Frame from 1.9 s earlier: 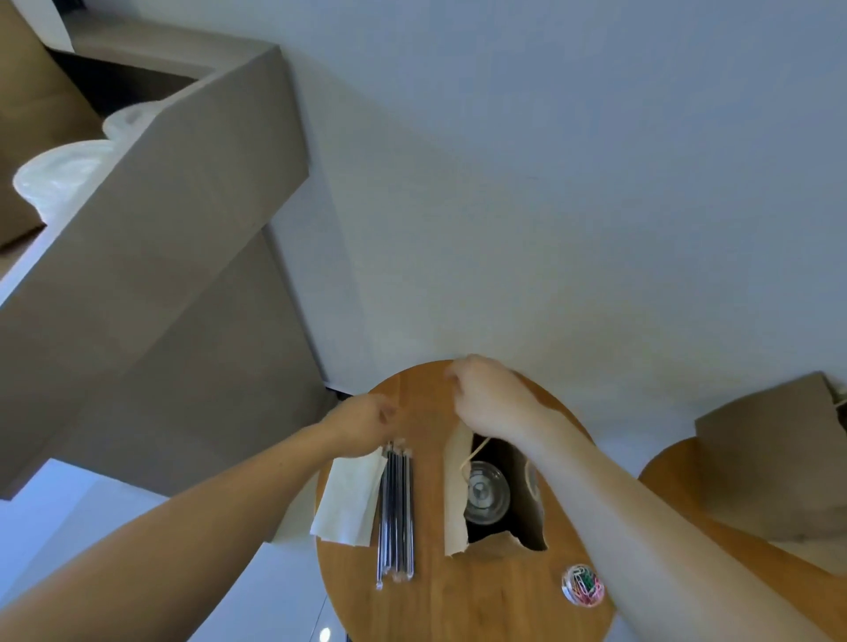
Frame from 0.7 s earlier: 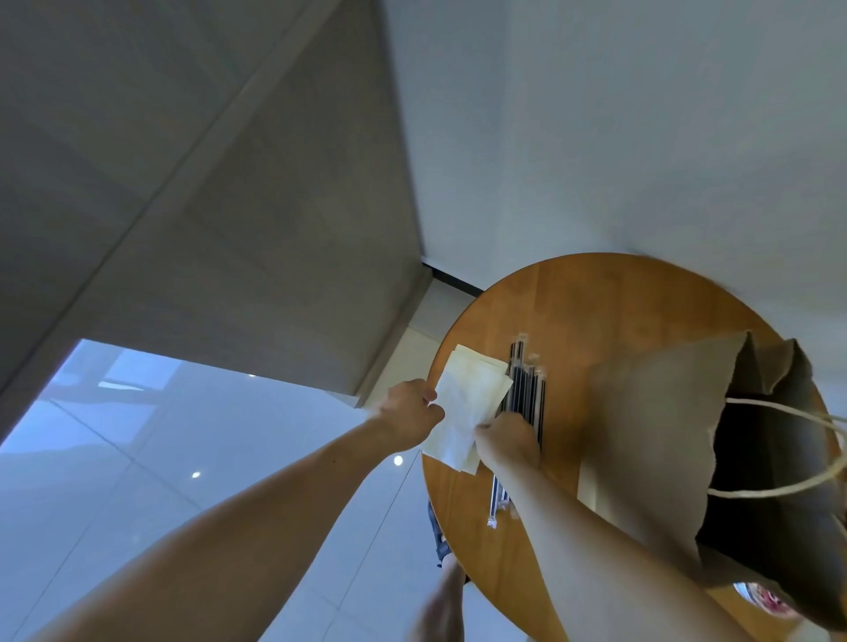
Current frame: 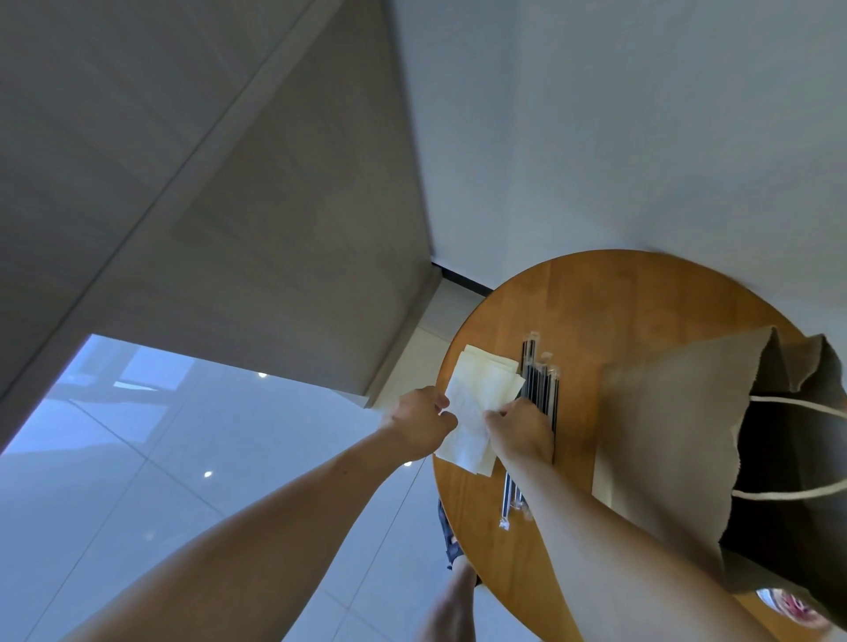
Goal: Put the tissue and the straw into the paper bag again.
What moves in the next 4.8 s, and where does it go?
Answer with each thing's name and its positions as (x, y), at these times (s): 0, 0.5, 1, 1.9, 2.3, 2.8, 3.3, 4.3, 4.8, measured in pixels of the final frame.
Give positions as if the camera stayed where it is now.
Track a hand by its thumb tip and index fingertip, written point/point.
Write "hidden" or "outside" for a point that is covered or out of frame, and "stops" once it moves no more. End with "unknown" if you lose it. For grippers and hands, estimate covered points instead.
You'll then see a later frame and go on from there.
brown paper bag: (724, 463) (724, 463) (724, 463) (724, 463) (724, 463) (724, 463) (724, 463) (711, 500) (717, 478)
white tissue: (479, 408) (481, 410) (479, 409) (488, 423) (500, 405) (615, 323) outside outside (718, 481)
wrapped black straw: hidden hidden hidden (552, 432) (559, 418) (600, 349) outside outside (733, 468)
left hand: (448, 412)/(448, 396) (453, 393)/(446, 376) (455, 396)/(446, 374) (488, 395)/(483, 397) (490, 374)/(492, 373) (616, 314)/(618, 317) outside (730, 466)/(696, 481) (679, 444)/(676, 485)
right hand: (490, 413)/(500, 421) (497, 408)/(500, 416) (488, 406)/(495, 412) (548, 447)/(558, 435) (550, 427)/(556, 421) (581, 372)/(596, 360) outside (842, 354)/(842, 343) (731, 462)/(729, 462)

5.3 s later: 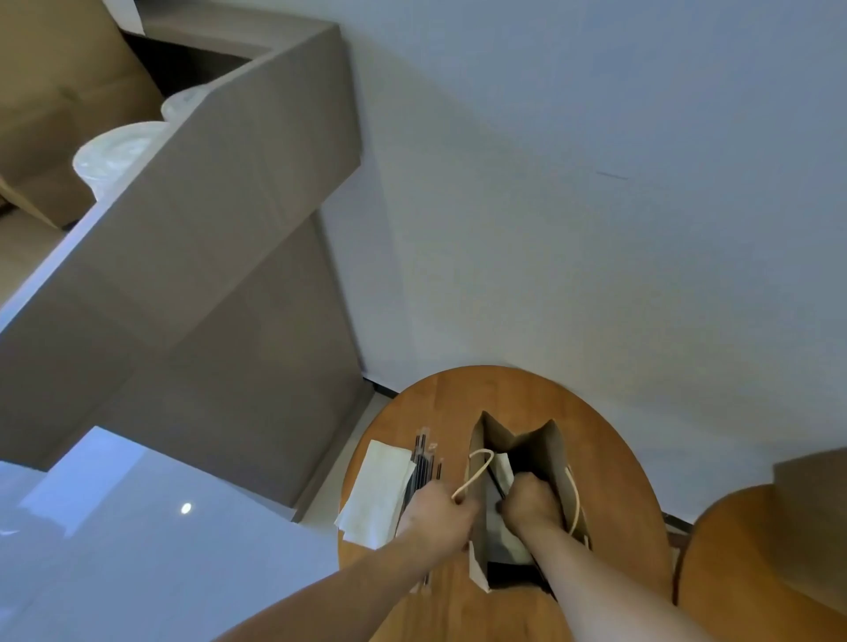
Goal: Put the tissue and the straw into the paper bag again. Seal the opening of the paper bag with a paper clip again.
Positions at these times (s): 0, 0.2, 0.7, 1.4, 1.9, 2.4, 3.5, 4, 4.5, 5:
brown paper bag: (523, 503) (529, 502) (530, 510) (518, 497) (538, 513) (552, 520) (566, 511) (567, 512) (546, 518) (541, 520)
white tissue: (503, 514) (511, 511) (523, 518) hidden hidden hidden hidden hidden hidden hidden
wrapped black straw: (507, 500) (507, 497) (526, 520) hidden hidden hidden hidden hidden hidden hidden
left hand: (469, 499)/(469, 518) (477, 499)/(477, 519) (512, 514)/(506, 510) (574, 565)/(542, 534) (521, 496)/(509, 520) (546, 489)/(544, 487) (542, 473)/(550, 492) (550, 467)/(548, 491) (546, 460)/(531, 489) (543, 461)/(523, 489)
right hand: (505, 500)/(506, 497) (509, 491)/(509, 478) (577, 440)/(588, 429) (563, 496)/(536, 509) (590, 492)/(588, 438) (596, 497)/(590, 495) (624, 622)/(628, 638) (608, 583)/(605, 576) (574, 481)/(553, 468) (563, 461)/(555, 451)

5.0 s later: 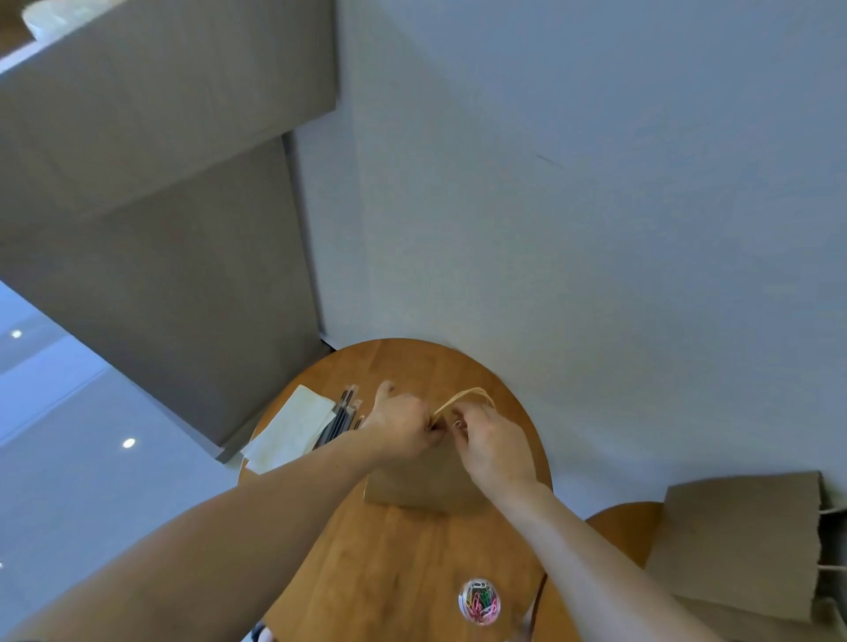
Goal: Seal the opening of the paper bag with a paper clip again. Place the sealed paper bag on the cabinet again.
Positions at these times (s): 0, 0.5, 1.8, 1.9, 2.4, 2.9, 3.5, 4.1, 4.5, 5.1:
brown paper bag: (426, 477) (426, 476) (429, 478) (429, 478) (440, 472) (437, 468) (310, 367) hidden outside outside
paper clip: hidden hidden hidden hidden (449, 442) (446, 437) (321, 271) hidden hidden outside
left hand: (440, 422)/(412, 441) (440, 420)/(428, 432) (441, 427)/(439, 438) (440, 427)/(436, 440) (413, 450)/(409, 389) (381, 439)/(374, 438) (196, 287)/(197, 305) unknown
right hand: (452, 419)/(448, 411) (453, 427)/(448, 423) (448, 434)/(453, 437) (448, 433)/(452, 434) (496, 448)/(505, 424) (493, 453)/(494, 452) (423, 302)/(426, 313) outside outside outside

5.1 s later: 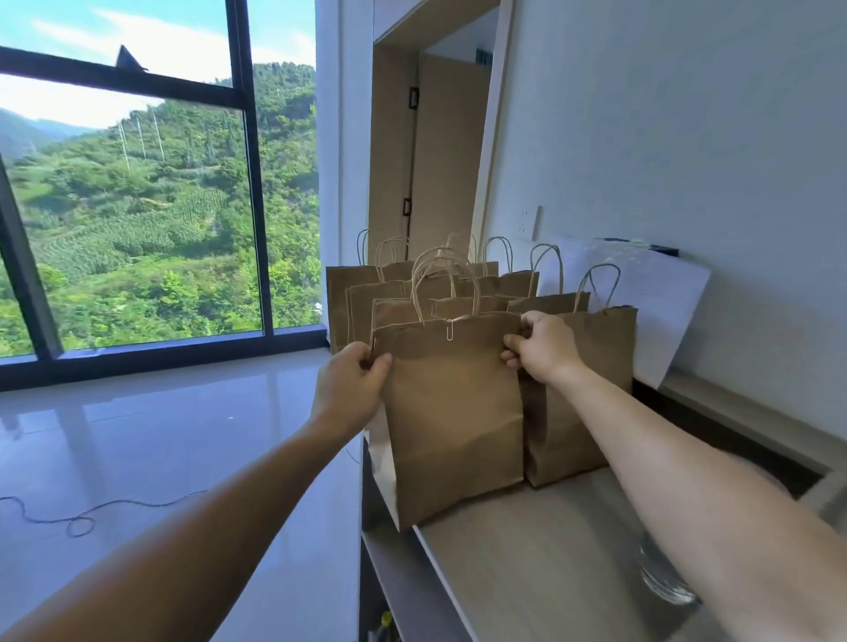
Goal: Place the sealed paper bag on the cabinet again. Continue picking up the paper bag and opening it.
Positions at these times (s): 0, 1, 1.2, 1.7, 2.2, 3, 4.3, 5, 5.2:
brown paper bag: (450, 417) (467, 419) stops
paper clip: (450, 330) (471, 335) stops
left hand: (387, 354)/(375, 375) (438, 379)/(404, 295) (470, 400)/(469, 320) outside unknown
right hand: (512, 340)/(509, 335) (524, 349)/(539, 318) (538, 375)/(553, 338) outside unknown

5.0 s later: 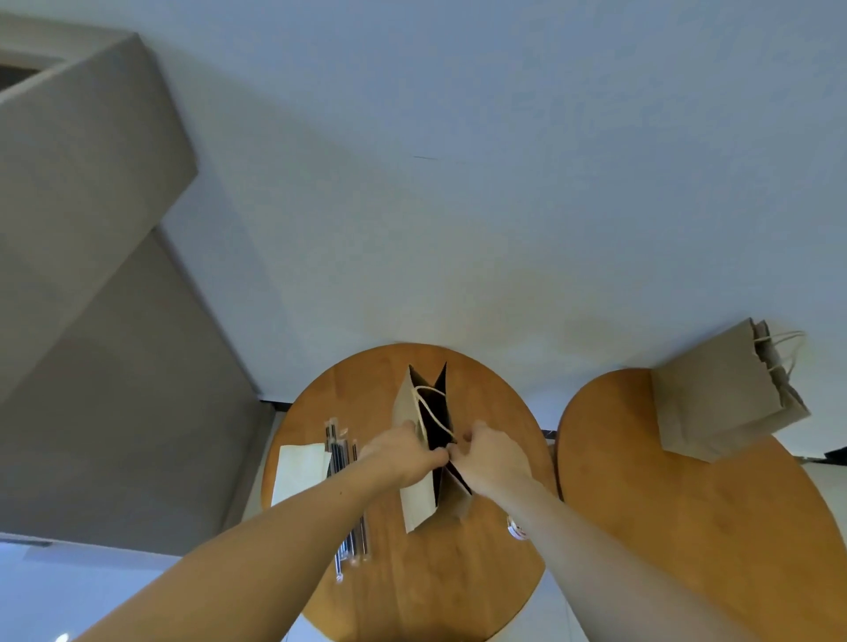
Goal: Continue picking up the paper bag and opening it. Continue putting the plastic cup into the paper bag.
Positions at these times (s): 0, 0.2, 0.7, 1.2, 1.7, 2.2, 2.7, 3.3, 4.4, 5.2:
brown paper bag: (430, 450) (437, 444) (448, 440) (434, 439) (434, 439) (434, 439) (434, 439) (434, 439) (434, 439) (444, 463)
clear lidded plastic cup: outside outside outside outside outside outside outside outside (429, 256) (442, 365)
left hand: (450, 453)/(420, 442) (435, 439)/(418, 449) (410, 441)/(402, 459) (398, 454)/(387, 407) (345, 407)/(321, 383) (147, 166)/(123, 99) outside outside (372, 270)/(365, 212) (415, 434)/(411, 457)
right hand: (450, 440)/(467, 442) (457, 432)/(467, 438) (472, 438)/(480, 438) (476, 409)/(475, 373) (386, 372)/(382, 350) (202, 172)/(211, 144) outside outside (417, 269)/(431, 183) (433, 383)/(438, 317)

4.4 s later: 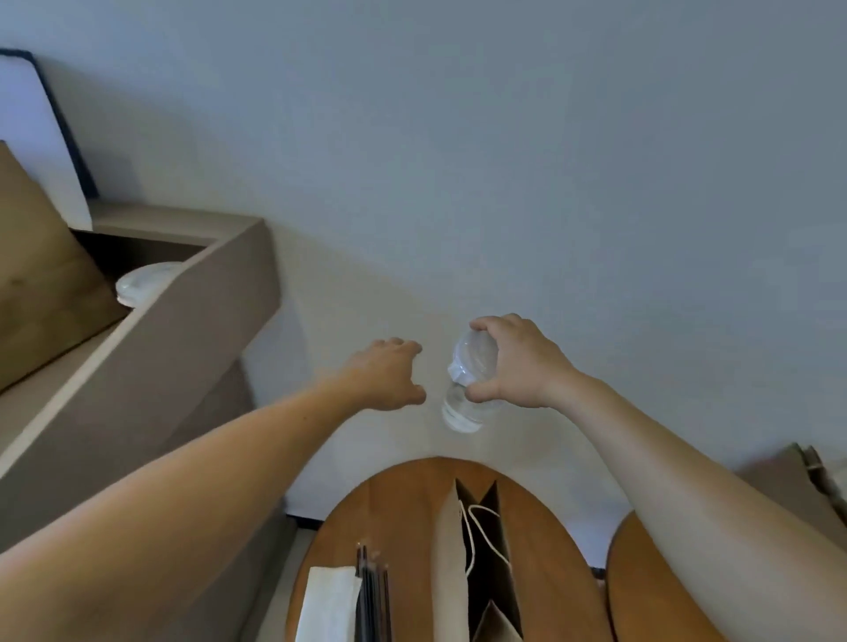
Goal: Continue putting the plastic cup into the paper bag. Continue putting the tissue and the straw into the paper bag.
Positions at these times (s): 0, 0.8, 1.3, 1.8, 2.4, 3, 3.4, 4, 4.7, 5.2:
brown paper bag: (476, 563) (486, 592) (486, 588) (482, 563) (480, 568) stops
clear lidded plastic cup: (472, 380) (482, 481) (490, 563) (459, 576) (456, 592) (476, 580) hidden hidden hidden hidden
white tissue: (328, 606) (328, 606) (328, 606) (328, 606) (328, 606) (328, 606) (328, 606) (323, 622) (317, 621) (327, 615)
left hand: (422, 390)/(416, 340) (454, 557)/(450, 584) (443, 578)/(443, 576) (429, 565)/(431, 573) (435, 568)/(437, 571) (401, 547)/(396, 518) (314, 560)/(311, 556) (286, 611)/(283, 598) (297, 616)/(287, 605) (322, 604)/(324, 608)
right hand: (463, 391)/(473, 320) (475, 499)/(477, 433) (495, 592)/(469, 513) (456, 606)/(454, 544) (453, 605)/(450, 547) (460, 459)/(455, 458) (353, 552)/(357, 564) (339, 607)/(350, 620) (326, 614)/(331, 603) (392, 630)/(397, 620)

